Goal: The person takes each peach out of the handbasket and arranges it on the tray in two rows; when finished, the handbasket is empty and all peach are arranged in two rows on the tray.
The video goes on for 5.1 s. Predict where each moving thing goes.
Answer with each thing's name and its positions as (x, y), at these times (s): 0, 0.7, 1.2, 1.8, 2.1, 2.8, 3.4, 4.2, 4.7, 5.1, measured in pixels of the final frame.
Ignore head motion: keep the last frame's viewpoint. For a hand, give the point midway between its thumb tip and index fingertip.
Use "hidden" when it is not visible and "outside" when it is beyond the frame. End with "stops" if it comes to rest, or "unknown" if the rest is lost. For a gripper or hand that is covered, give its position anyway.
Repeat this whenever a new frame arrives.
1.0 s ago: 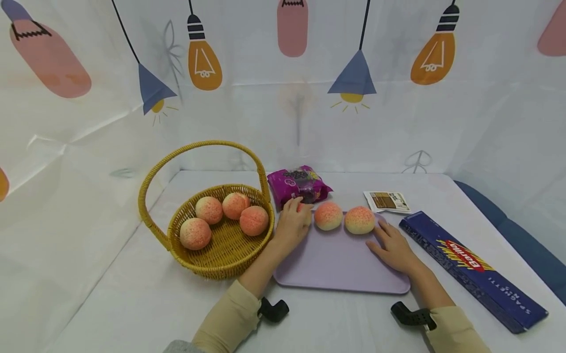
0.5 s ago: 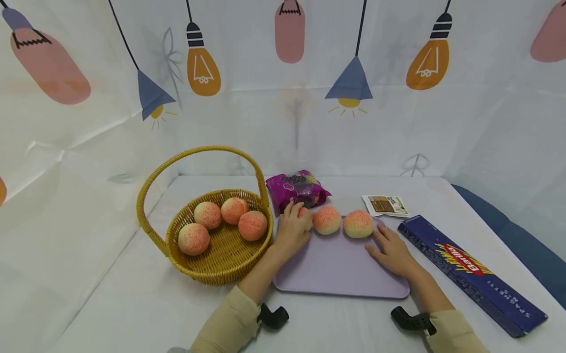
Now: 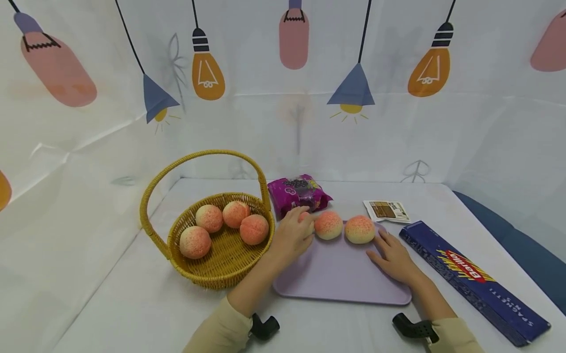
pink and yellow peach: (254, 229) (254, 229) (256, 229) (258, 229) (258, 229) (257, 230) (257, 228) (254, 223) (254, 218) (259, 214)
left hand: (315, 229) (290, 224) (272, 225) (260, 231) (263, 232) (261, 242) (260, 243) (262, 232) (263, 225) (269, 222)

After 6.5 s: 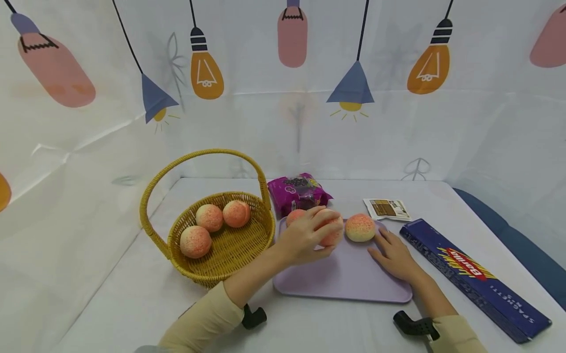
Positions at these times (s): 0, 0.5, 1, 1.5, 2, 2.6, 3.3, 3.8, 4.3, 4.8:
pink and yellow peach: (329, 227) (343, 239) (362, 250) (369, 256) stops
left hand: (342, 237) (356, 246) (375, 258) (383, 266) (382, 267) (383, 268) (383, 266) (370, 257) (353, 254) (332, 247)

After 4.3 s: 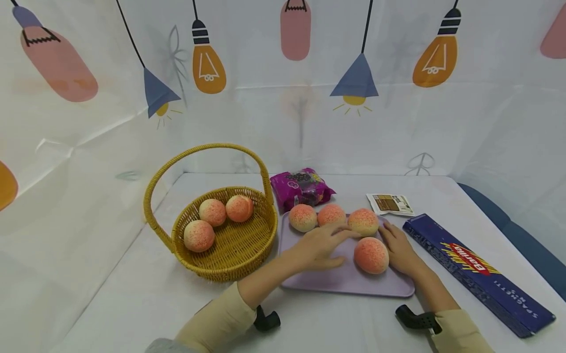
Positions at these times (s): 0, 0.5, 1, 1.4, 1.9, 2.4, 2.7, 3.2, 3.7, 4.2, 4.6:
left hand: (356, 250) (335, 243) (316, 231) (293, 221) (256, 224) (229, 224) (220, 231) (212, 244) (208, 248) (209, 248) (216, 242)

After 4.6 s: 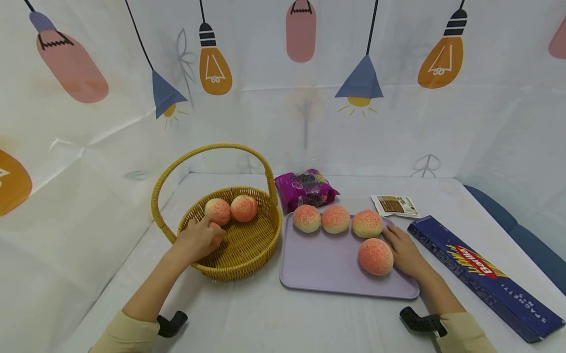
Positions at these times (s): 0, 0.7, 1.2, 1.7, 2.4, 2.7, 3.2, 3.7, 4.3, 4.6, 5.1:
pink and yellow peach: (208, 233) (211, 233) (218, 226) (245, 213) (285, 220) (301, 224) (320, 230) (334, 237) (346, 247) (348, 250) (351, 251)
left hand: (220, 241) (221, 239) (226, 230) (253, 219) (296, 224) (312, 230) (332, 237) (345, 245) (357, 256) (359, 259) (362, 259)

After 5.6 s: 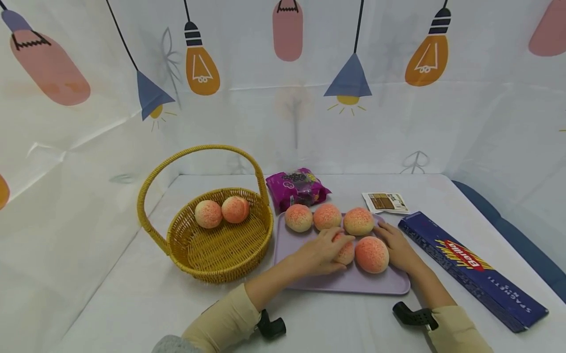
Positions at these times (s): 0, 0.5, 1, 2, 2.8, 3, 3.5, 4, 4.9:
left hand: (353, 256) (355, 256) (352, 255) (326, 239) (285, 225) (275, 221) (249, 216) (231, 212) (217, 221)

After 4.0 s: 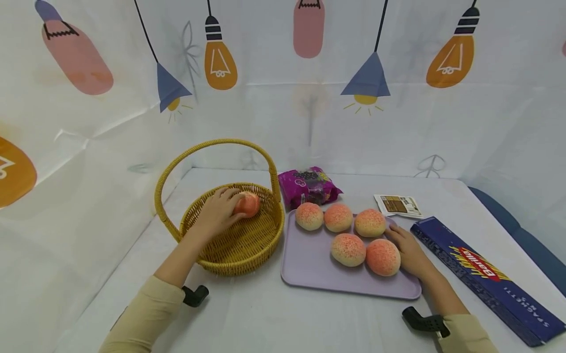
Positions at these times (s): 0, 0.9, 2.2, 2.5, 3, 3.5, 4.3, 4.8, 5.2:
pink and yellow peach: (221, 208) (223, 208) (223, 214) (222, 209) (222, 204) (221, 200) (247, 198) (270, 201) (288, 207)
left hand: (243, 207) (228, 215) (228, 215) (228, 208) (228, 200) (225, 198) (254, 198) (280, 203) (298, 210)

